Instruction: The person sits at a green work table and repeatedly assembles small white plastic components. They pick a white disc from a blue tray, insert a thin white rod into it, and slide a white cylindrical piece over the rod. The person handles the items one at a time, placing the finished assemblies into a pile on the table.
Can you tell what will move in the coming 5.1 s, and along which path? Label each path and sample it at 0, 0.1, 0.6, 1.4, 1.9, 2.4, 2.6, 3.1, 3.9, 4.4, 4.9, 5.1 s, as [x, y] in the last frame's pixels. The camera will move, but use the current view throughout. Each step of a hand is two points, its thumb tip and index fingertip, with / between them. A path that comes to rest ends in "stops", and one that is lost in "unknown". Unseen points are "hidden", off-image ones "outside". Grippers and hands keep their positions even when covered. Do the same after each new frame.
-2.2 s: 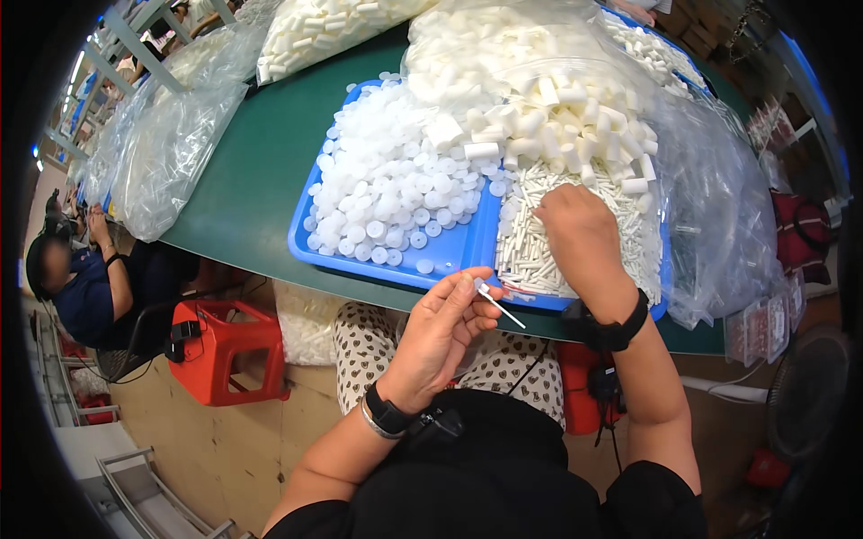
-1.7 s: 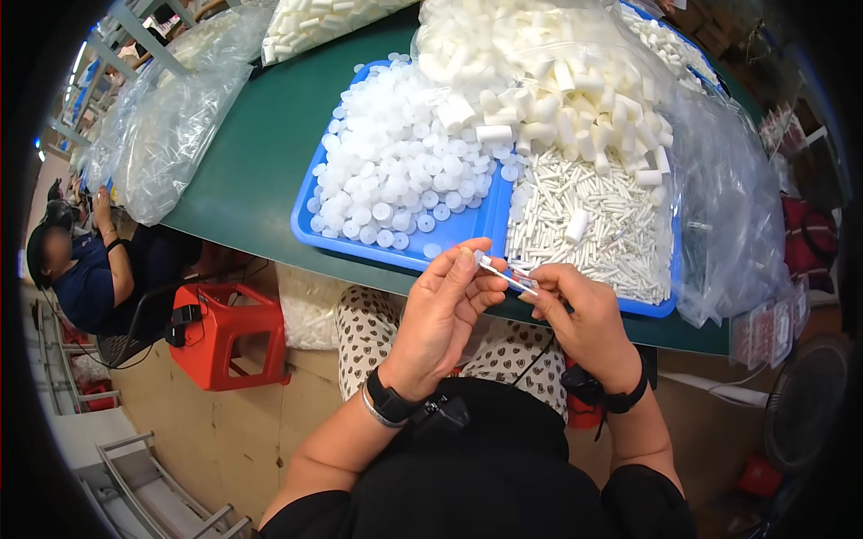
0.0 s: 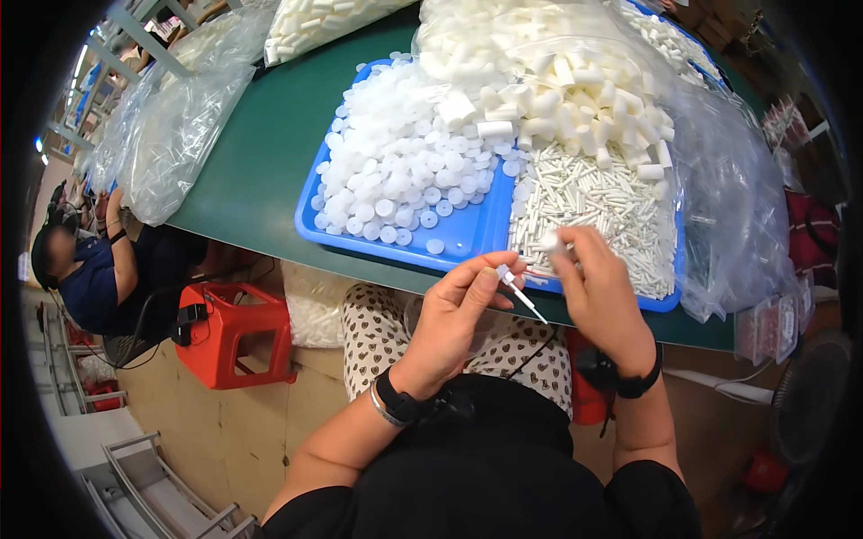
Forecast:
thin white rod with disc base: [520, 294] [527, 298] [532, 315] [517, 324] [522, 321] [516, 307] [528, 324] [527, 323] [504, 308] hidden hidden hidden
white cylindrical cap: [550, 243] [542, 272] [525, 307] [521, 319] [525, 319] [513, 306] [524, 324] [523, 323] [497, 308] [507, 323] stops
clear plastic tube: hidden hidden hidden hidden hidden hidden hidden hidden [544, 306] [541, 327] hidden hidden
left hand: [492, 269]/[515, 256] [505, 276]/[523, 262] [507, 286]/[525, 282] [518, 301]/[525, 301] [518, 297]/[524, 311] [505, 282]/[520, 297] [522, 301]/[529, 312] [522, 306]/[534, 313] [510, 305]/[512, 294] [527, 325]/[542, 290] [506, 291]/[548, 275] [497, 285]/[539, 271]
right hand: [559, 260]/[560, 239] [544, 281]/[543, 263] [535, 304]/[532, 300] [703, 240]/[698, 226] [698, 210]/[704, 192] [692, 220]/[695, 202] [695, 220]/[698, 205] [713, 223]/[722, 218] [542, 321]/[543, 297] [519, 338]/[522, 318] [512, 324]/[517, 301] [504, 317]/[509, 296]

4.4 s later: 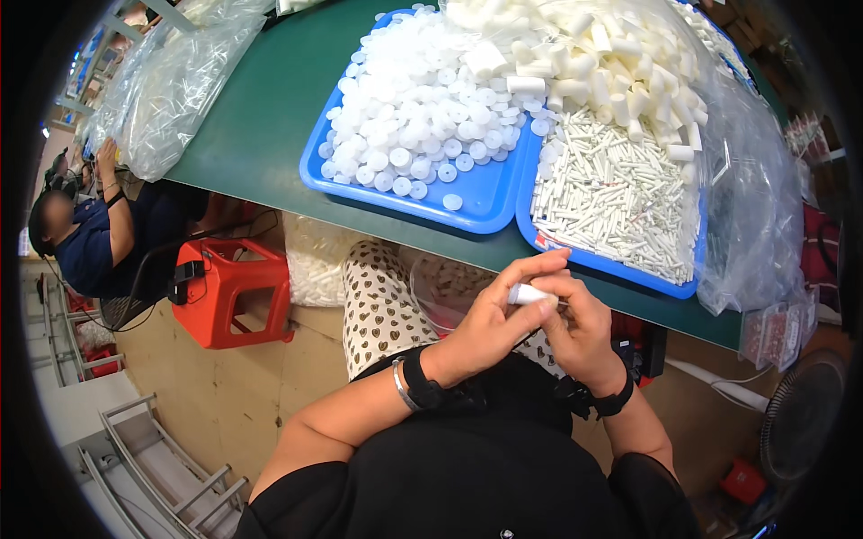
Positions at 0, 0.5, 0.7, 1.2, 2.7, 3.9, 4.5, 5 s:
white cylindrical cap: [526, 294] [532, 290] [529, 288] [534, 282] [495, 274] hidden hidden hidden
translucent white disc: [452, 202] [452, 202] [452, 202] [452, 202] [452, 202] hidden hidden [517, 242]
short thin white rod: hidden hidden hidden hidden hidden hidden [643, 218] [549, 262]
left hand: [546, 298]/[564, 263] [527, 259]/[571, 246] [518, 252]/[563, 241] [521, 250]/[563, 238] [464, 250]/[513, 239] [467, 218]/[465, 205] [480, 206]/[472, 201] [496, 219]/[530, 225]
right hand: [535, 312]/[540, 290] [529, 295]/[537, 271] [521, 287]/[529, 266] [525, 283]/[534, 263] [507, 274]/[492, 285] [661, 224]/[655, 204] [641, 224]/[648, 215] [560, 277]/[571, 272]

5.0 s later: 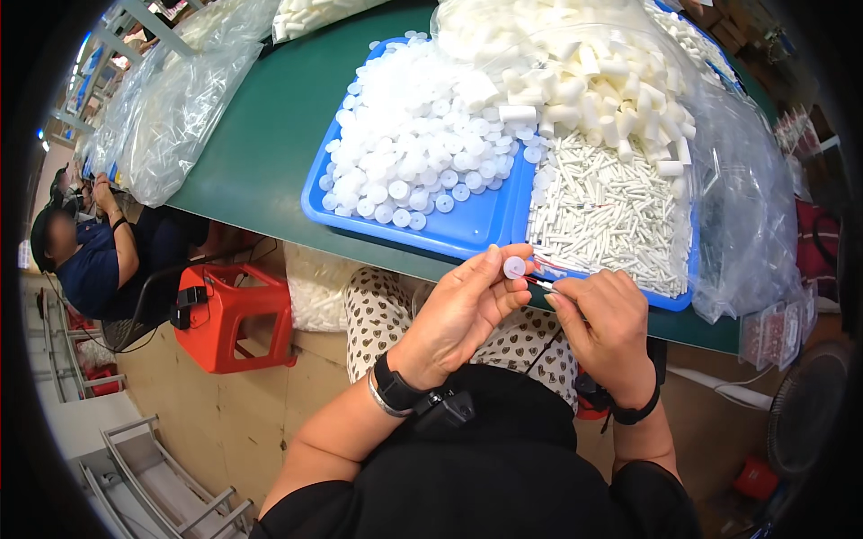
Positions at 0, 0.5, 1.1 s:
translucent white disc: [514, 267] [520, 272] [534, 286]
left hand: [493, 246]/[526, 249] [509, 268]/[524, 256] [522, 281]/[545, 276]
right hand: [556, 298]/[567, 294] [563, 299]/[571, 292] [546, 298]/[550, 302]

